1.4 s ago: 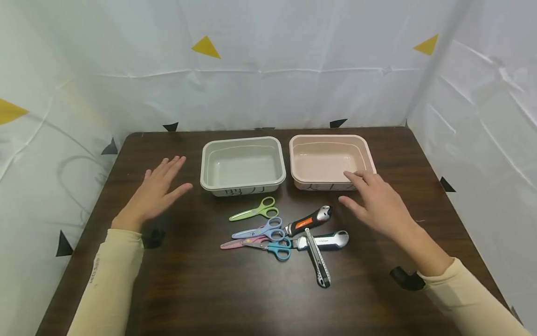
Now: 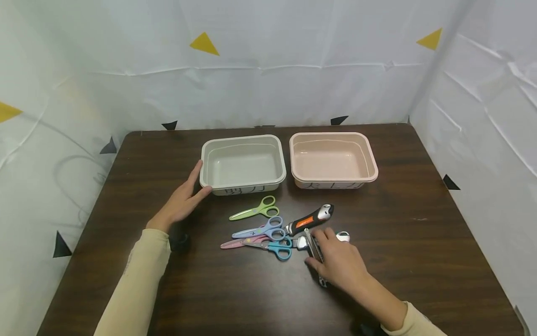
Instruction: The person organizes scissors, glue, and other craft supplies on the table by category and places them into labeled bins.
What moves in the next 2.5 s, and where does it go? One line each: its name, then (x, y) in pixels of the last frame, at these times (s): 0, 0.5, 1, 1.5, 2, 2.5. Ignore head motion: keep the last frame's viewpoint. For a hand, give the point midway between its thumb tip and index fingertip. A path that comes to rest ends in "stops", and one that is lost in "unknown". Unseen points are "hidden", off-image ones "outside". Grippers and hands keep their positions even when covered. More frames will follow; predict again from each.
slim silver utility knife: (315, 255) (316, 251) (318, 246) (332, 214) (337, 175) (334, 158)
right hand: (309, 244) (313, 245) (313, 241) (326, 211) (333, 174) (330, 158)

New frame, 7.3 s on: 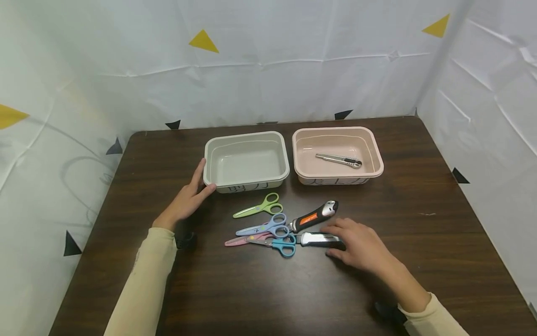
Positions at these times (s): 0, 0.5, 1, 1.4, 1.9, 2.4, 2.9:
white and black utility knife: (325, 239) (325, 240) (325, 246) (327, 257) (325, 251) (330, 212) (338, 169)
right hand: (323, 238) (324, 238) (328, 243) (334, 253) (332, 247) (336, 210) (343, 171)

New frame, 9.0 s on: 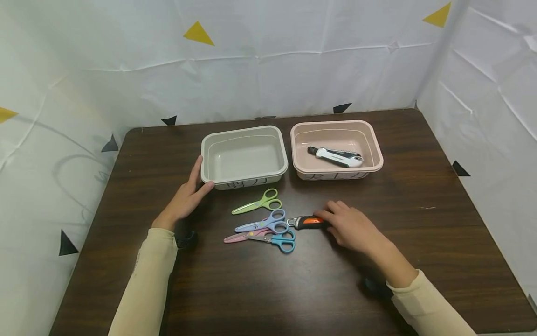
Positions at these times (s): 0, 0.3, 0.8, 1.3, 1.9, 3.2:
black and orange utility knife: (315, 222) (320, 228) (323, 242) (325, 216) (330, 168) (330, 155)
right hand: (321, 219) (326, 226) (330, 236) (332, 213) (337, 169) (337, 156)

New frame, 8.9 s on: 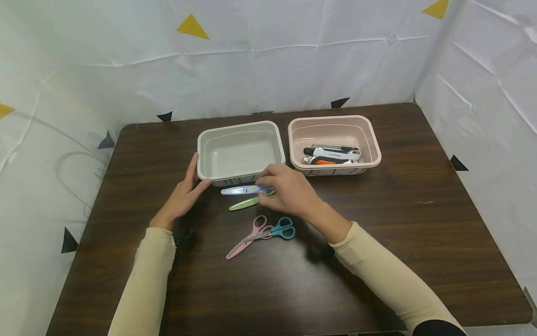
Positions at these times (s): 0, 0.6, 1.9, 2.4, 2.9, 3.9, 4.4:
light blue scissors: (253, 189) (251, 159) (252, 166) stops
right hand: (261, 187) (259, 160) (251, 163) (255, 159) (256, 157) (258, 170) (263, 209)

